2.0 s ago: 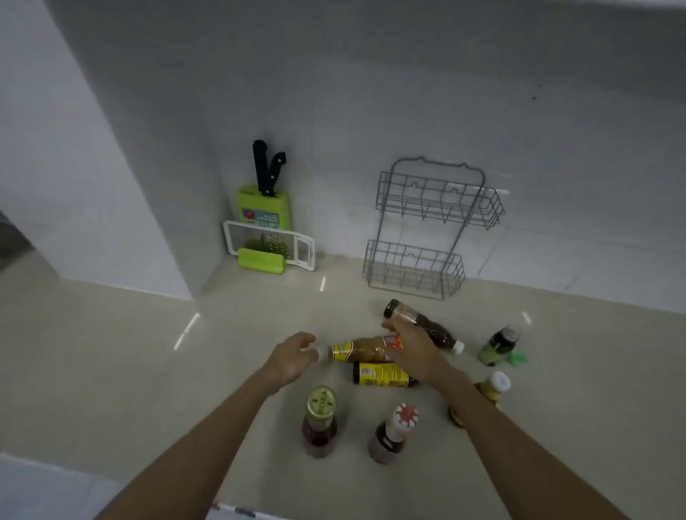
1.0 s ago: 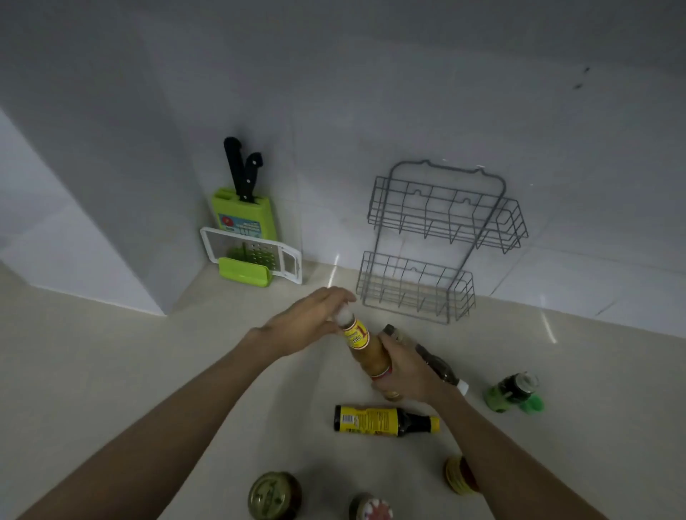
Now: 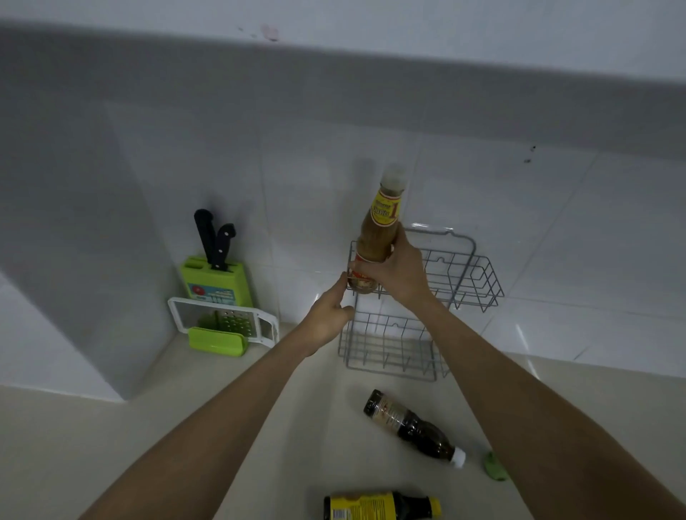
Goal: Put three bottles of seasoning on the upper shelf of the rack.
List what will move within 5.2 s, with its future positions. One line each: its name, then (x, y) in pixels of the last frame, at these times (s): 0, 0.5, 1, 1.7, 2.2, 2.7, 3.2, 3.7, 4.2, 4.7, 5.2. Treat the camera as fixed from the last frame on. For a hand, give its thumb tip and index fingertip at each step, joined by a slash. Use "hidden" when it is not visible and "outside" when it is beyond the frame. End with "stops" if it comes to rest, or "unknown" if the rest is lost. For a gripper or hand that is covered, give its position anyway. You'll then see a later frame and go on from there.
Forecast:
dark sauce bottle with white cap and beige label: (413, 428) (413, 428) (408, 429) (409, 427) (423, 377) (447, 242) (420, 253) (401, 252) stops
Maggi bottle with yellow cap and label: (379, 507) (379, 507) (379, 507) (379, 507) (379, 507) (379, 507) (379, 507) (379, 507) (379, 507) (376, 507) (383, 415)
left hand: (349, 314)/(347, 271) (349, 316)/(345, 270) (373, 407)/(379, 385) (392, 435)/(385, 415) (397, 387)/(412, 402) (359, 270)/(351, 251) (375, 273)/(359, 238) (378, 289)/(352, 237) (358, 387)/(354, 357) outside/(346, 510) (375, 447)/(384, 437)
right hand: (349, 264)/(375, 230) (342, 270)/(366, 242) (429, 406)/(426, 382) (433, 436)/(448, 387) (424, 363)/(426, 345) (429, 227)/(464, 209) (395, 232)/(442, 218) (389, 263)/(409, 238) (412, 296)/(423, 280) (417, 495)/(417, 449) (389, 398)/(385, 389)

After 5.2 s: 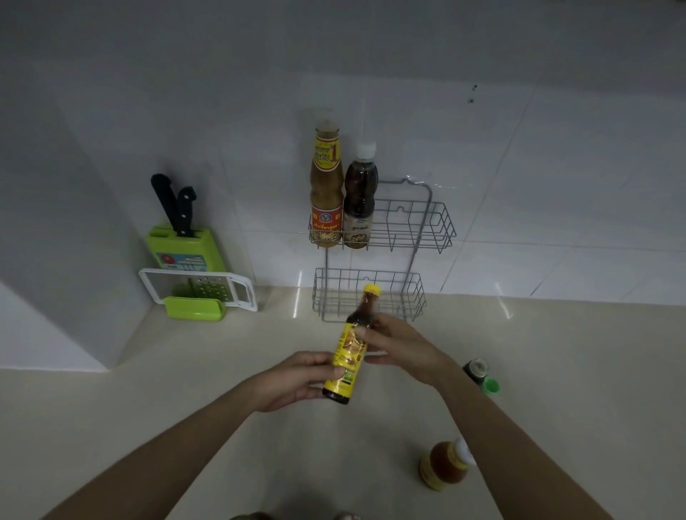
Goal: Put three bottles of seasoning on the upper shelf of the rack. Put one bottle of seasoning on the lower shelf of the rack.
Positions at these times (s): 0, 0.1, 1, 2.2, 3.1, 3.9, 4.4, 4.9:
Maggi bottle with yellow cap and label: (352, 346) (354, 330) (405, 179) (387, 201) stops
left hand: (345, 372)/(354, 366) (349, 357)/(358, 348) (344, 219)/(321, 187) (335, 254)/(307, 194) (333, 249)/(317, 198) (334, 250)/(321, 201) (327, 248)/(306, 202) (218, 489)/(263, 433)
right hand: (355, 329)/(353, 324) (350, 320)/(351, 306) (379, 173)/(415, 165) (375, 202)/(391, 211) (364, 207)/(401, 173) (356, 153)/(364, 139) (364, 190)/(375, 154) (284, 416)/(286, 407)

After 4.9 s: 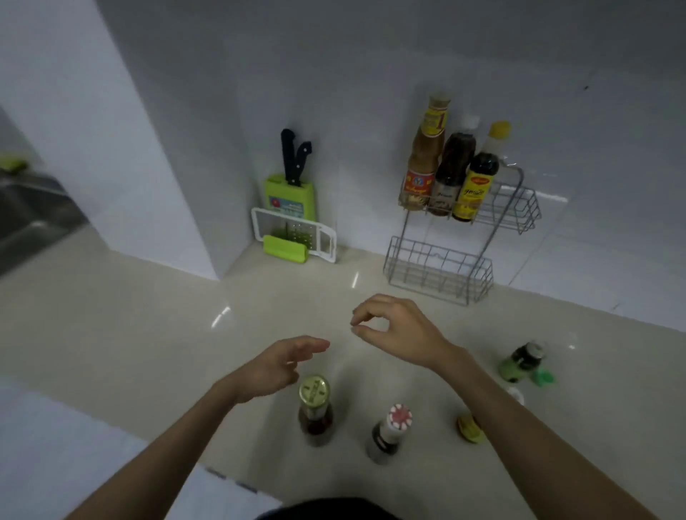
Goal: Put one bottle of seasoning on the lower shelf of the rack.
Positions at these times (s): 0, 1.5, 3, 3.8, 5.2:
red ketchup bottle with gold cap: (315, 412) (330, 349) (397, 268) (398, 250) (393, 252)
left hand: (288, 379)/(327, 349) (341, 362)/(352, 354) (387, 314)/(378, 275) (375, 287)/(376, 262) (364, 294)/(369, 263)
right hand: (353, 330)/(353, 325) (359, 302)/(341, 274) (390, 258)/(404, 247) (388, 249)/(401, 238) (386, 263)/(405, 245)

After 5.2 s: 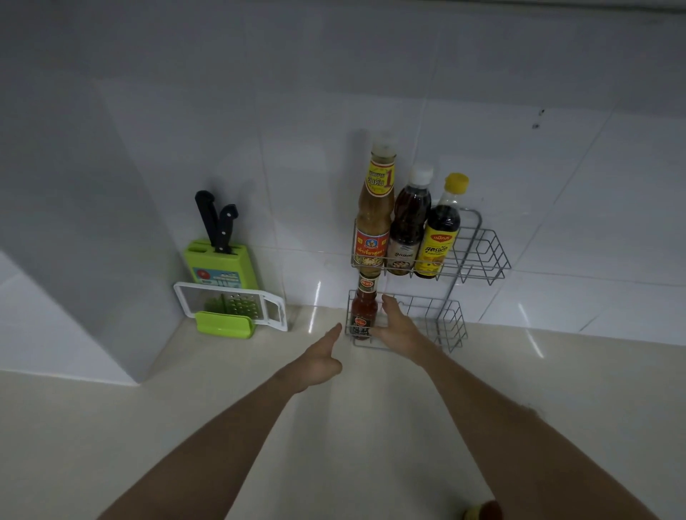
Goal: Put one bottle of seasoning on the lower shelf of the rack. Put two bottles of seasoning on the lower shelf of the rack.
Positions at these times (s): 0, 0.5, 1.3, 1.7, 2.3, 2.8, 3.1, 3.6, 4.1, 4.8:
oyster sauce bottle with red and white cap: hidden outside outside (373, 506) (358, 479) (354, 483) (356, 474) (387, 387) (424, 323) (391, 313)
left hand: (338, 368)/(339, 324) (341, 457)/(363, 405) outside (417, 519)/outside (410, 490)/(401, 497) (406, 482)/(397, 494) (400, 454)/(396, 463) (414, 492)/(397, 441) (385, 382)/(366, 322) (366, 300)/(362, 286)
right hand: (359, 326)/(377, 296) (393, 398)/(386, 383) (400, 512)/(373, 489) (410, 447)/(387, 419) (401, 398)/(439, 418) (392, 388)/(421, 410) (361, 402)/(391, 420) (374, 354)/(387, 343) (412, 331)/(428, 319) (382, 313)/(393, 300)

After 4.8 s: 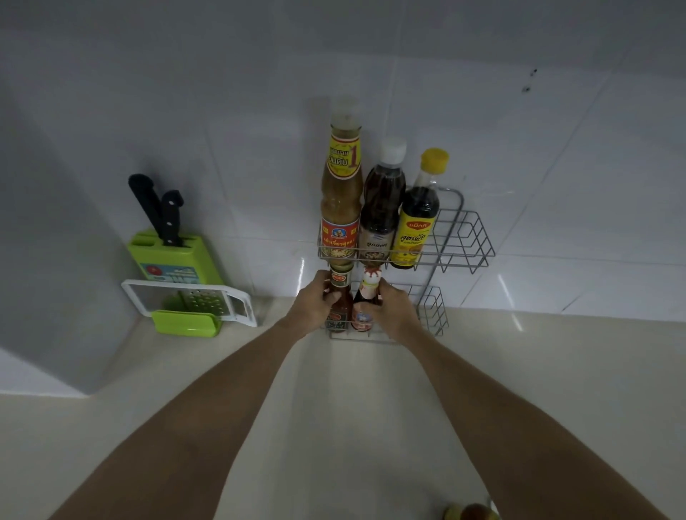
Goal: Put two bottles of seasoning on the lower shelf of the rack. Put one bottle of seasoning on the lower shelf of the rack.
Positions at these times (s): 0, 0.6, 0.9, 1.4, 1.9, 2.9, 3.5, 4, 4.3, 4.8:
orange chili sauce bottle with yellow label: (472, 513) (472, 513) (472, 513) (472, 513) (468, 511) outside outside (418, 461) (443, 407) (425, 332)
white bottle cap: hidden hidden hidden hidden hidden (517, 473) (502, 439) (490, 411) (490, 346) (451, 316)
left hand: (337, 292)/(333, 277) (340, 296)/(333, 278) (333, 305)/(332, 278) (357, 375)/(362, 344) outside/(498, 508) outside outside (476, 481)/(454, 453) (465, 509)/(448, 447) (393, 367)/(370, 323)
right hand: (356, 305)/(367, 290) (365, 314)/(370, 291) (370, 313)/(374, 287) (440, 351)/(431, 332) outside/(476, 495) (504, 452)/(491, 440) (501, 470)/(524, 477) (440, 400)/(469, 422) (449, 342)/(458, 351) (418, 350)/(429, 322)

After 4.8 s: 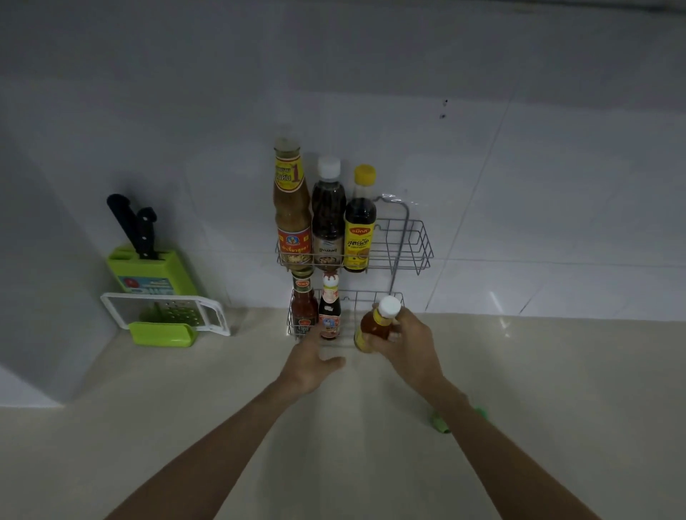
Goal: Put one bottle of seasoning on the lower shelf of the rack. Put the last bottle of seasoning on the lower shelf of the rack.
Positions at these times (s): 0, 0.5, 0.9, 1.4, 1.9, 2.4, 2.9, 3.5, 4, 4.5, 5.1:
orange chili sauce bottle with yellow label: (375, 326) (352, 304) stops
small dark bottle with green label: (442, 421) (442, 421) (442, 421) (442, 421) (438, 406) (415, 387) (391, 424) (386, 431) (380, 404) (379, 378) (387, 343)
green bottle cap: (480, 414) (480, 414) (480, 414) (480, 414) (467, 414) (461, 373) (425, 390) (424, 408) (418, 393) (407, 369) (398, 318)
white bottle cap: (389, 307) (357, 277) stops
left hand: (347, 359)/(329, 321) (336, 326)/(324, 297) (334, 329)/(326, 297) (331, 349)/(330, 321) (450, 425)/(446, 385) (436, 403)/(435, 380) (414, 438)/(429, 419) (412, 450)/(425, 422) (413, 437)/(413, 402) (405, 419)/(393, 366) (381, 395)/(365, 349)
right hand: (364, 339)/(374, 314) (346, 310)/(352, 295) (345, 315)/(353, 298) (413, 321)/(405, 299) (468, 422)/(466, 402) (460, 386)/(460, 359) (431, 397)/(418, 374) (413, 381)/(410, 380) (406, 402)/(422, 381) (405, 360)/(405, 360) (383, 348)/(393, 325)

